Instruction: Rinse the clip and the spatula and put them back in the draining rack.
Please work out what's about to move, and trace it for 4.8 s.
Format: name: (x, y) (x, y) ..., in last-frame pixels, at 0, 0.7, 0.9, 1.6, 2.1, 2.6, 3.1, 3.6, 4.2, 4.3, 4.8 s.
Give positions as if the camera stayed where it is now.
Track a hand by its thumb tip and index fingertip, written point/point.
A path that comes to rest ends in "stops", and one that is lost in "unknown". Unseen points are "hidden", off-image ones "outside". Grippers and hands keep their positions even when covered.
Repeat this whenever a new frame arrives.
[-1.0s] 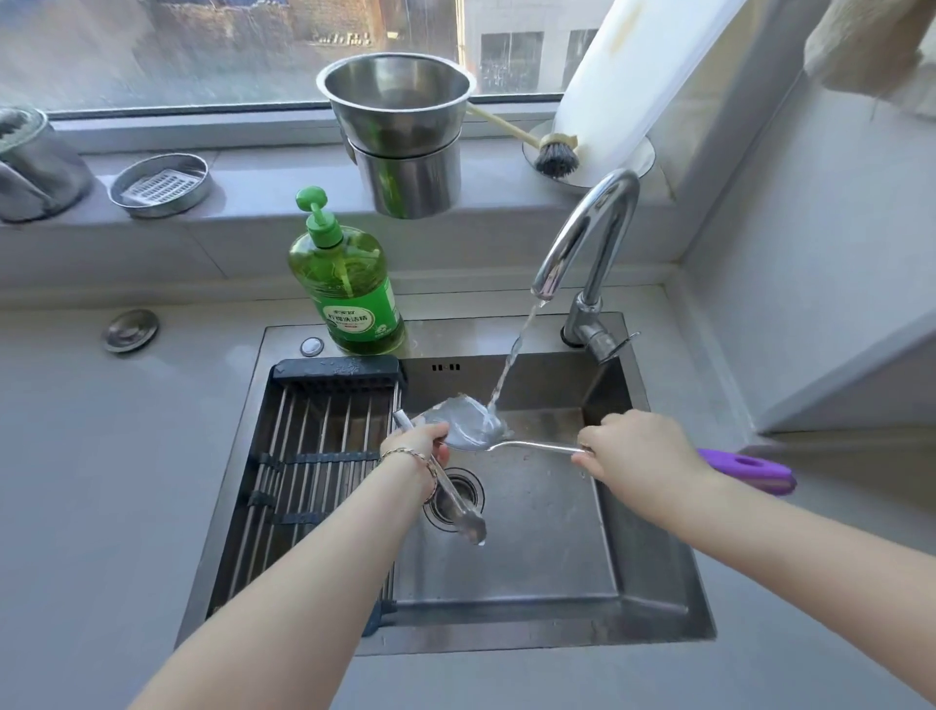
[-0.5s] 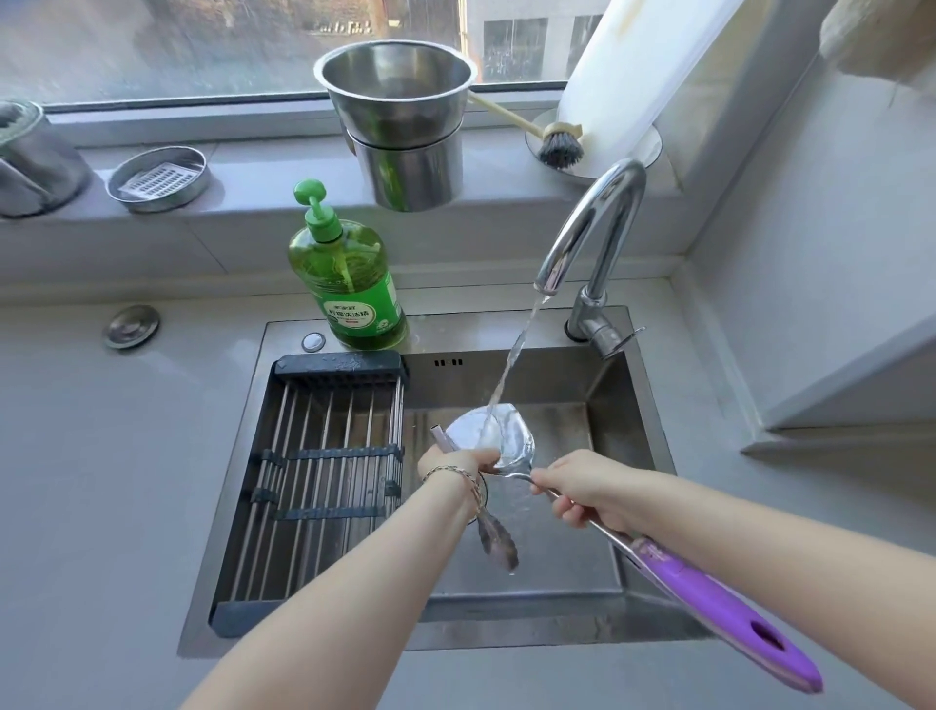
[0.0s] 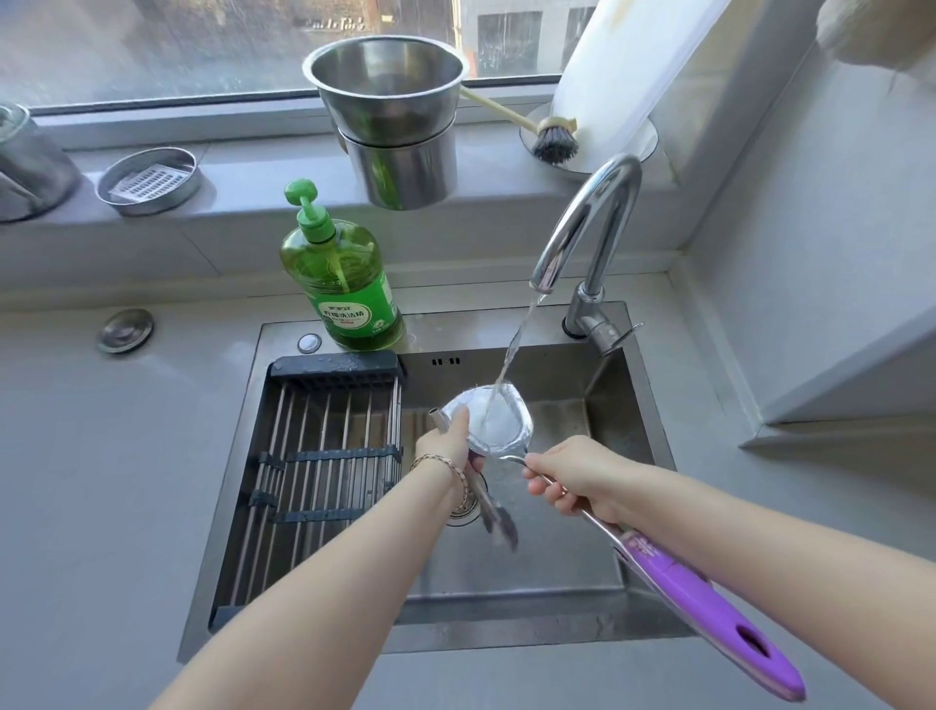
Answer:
metal spatula with purple handle: (597, 523) (582, 516) (566, 523) (516, 400) (443, 375) (450, 389) (459, 399) (525, 388) (526, 441) (512, 439) (486, 448)
stainless steel tongs (clip): (477, 483) (469, 466) (447, 455) (430, 406) (327, 402) (345, 425) (366, 447) (472, 448) (513, 451) (498, 441) (462, 451)
left hand: (467, 408)/(470, 430) (459, 384)/(468, 409) (438, 375)/(449, 402) (394, 333)/(400, 359) (262, 349)/(285, 370) (292, 381)/(307, 400) (326, 399)/(324, 411) (456, 359)/(458, 386) (488, 374)/(501, 392) (473, 372)/(486, 386) (447, 399)/(453, 402)
right hand: (527, 459)/(527, 476) (460, 430)/(482, 366) (468, 471)/(459, 406) (451, 356)/(464, 402) (479, 388)/(481, 387) (481, 379)/(506, 405) (482, 364)/(525, 389) (563, 373)/(600, 420) (610, 361)/(620, 347) (605, 341)/(615, 331) (492, 416)/(487, 423)

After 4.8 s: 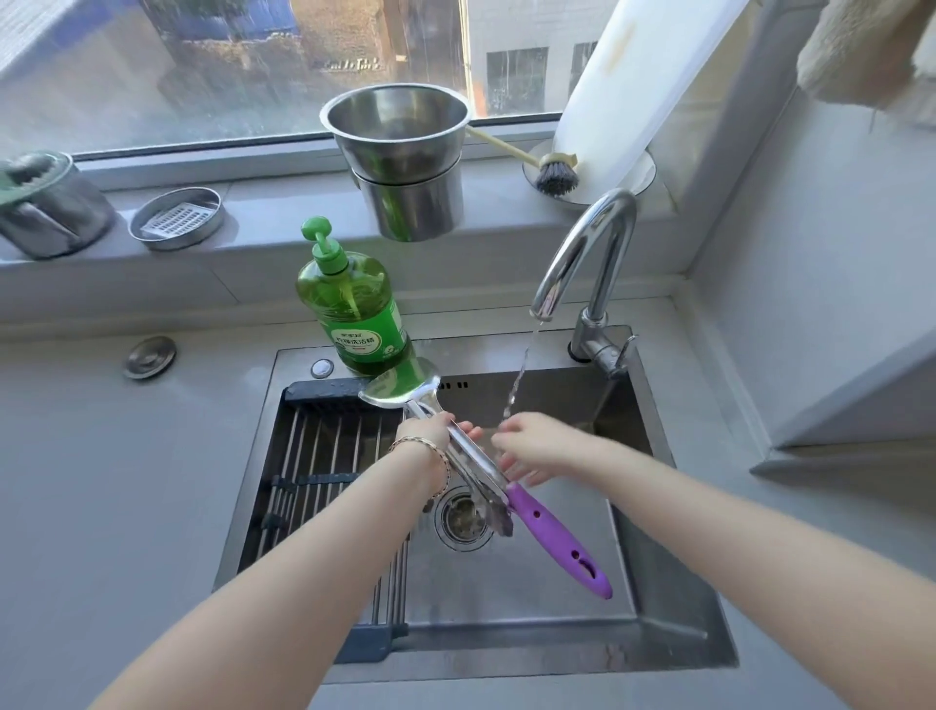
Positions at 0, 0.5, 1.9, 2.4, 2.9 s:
metal spatula with purple handle: (491, 471) (481, 494) (366, 522) stops
stainless steel tongs (clip): (468, 474) (387, 513) (245, 498) (296, 518) (327, 535)
left hand: (453, 422)/(460, 426) (377, 451)/(384, 470) (308, 482)/(270, 510) (320, 608)/(304, 579) (323, 572)/(325, 564)
right hand: (497, 439)/(492, 446) (471, 478)/(469, 500) (349, 531)/(359, 496) (426, 518)/(415, 509) (435, 523)/(421, 517)

